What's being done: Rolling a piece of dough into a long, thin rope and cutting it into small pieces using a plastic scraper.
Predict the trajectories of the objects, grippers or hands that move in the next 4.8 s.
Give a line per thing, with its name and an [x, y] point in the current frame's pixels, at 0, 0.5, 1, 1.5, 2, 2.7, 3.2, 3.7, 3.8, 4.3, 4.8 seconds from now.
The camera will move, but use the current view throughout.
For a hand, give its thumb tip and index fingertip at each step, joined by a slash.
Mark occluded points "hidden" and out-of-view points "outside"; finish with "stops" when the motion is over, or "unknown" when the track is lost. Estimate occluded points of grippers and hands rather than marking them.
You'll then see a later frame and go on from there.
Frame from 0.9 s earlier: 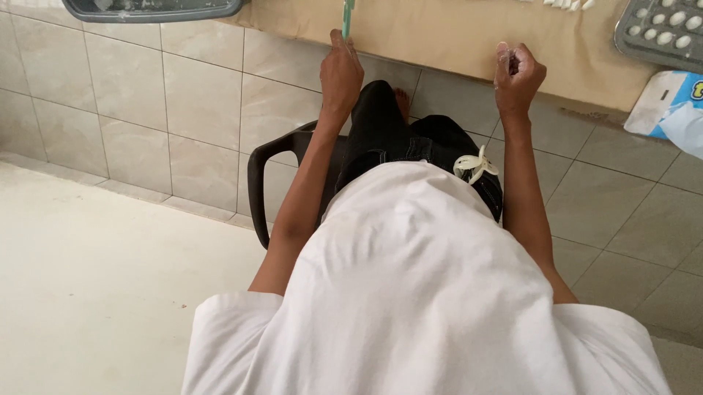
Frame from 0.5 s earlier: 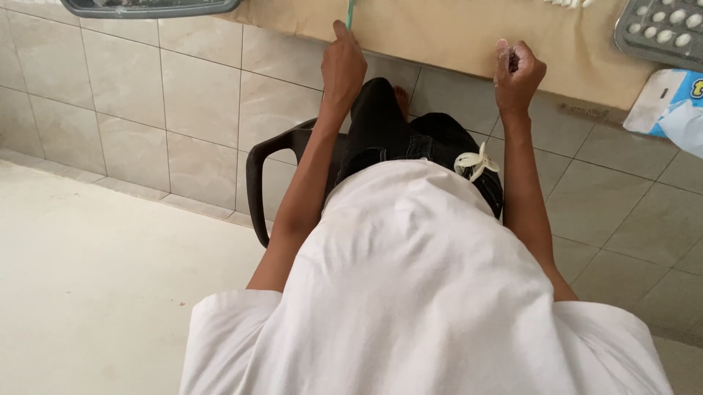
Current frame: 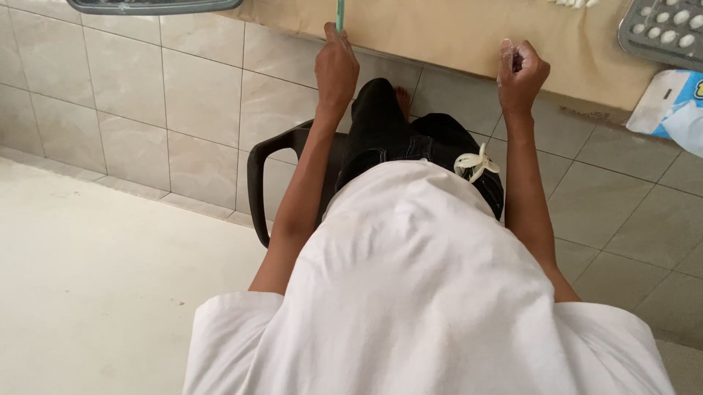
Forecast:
green plastic scraper: [341, 14] [342, 9] [332, 13] [321, 14] [323, 11] [316, 10] [307, 9] [307, 6] [304, 11] [302, 6] [291, 7]
left hand: [345, 36]/[341, 32] [344, 36]/[338, 27] [337, 34]/[330, 27] [327, 33]/[321, 25] [326, 29]/[318, 18] [320, 30]/[309, 17] [311, 20]/[303, 11] [311, 28]/[303, 15] [308, 27]/[301, 16] [305, 24]/[296, 11] [296, 18]/[288, 8]

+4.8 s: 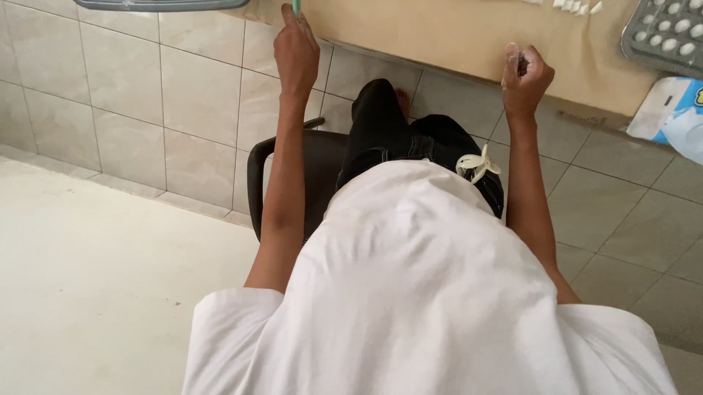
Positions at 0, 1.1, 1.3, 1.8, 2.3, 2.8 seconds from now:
green plastic scraper: [297, 7] [290, 8] [281, 6] [291, 8] [278, 7] [280, 5]
left hand: [302, 17]/[294, 7] [294, 21]/[283, 7] [287, 15]/outside [293, 22]/[283, 8] [285, 18]/[277, 9] [286, 20]/[274, 6]

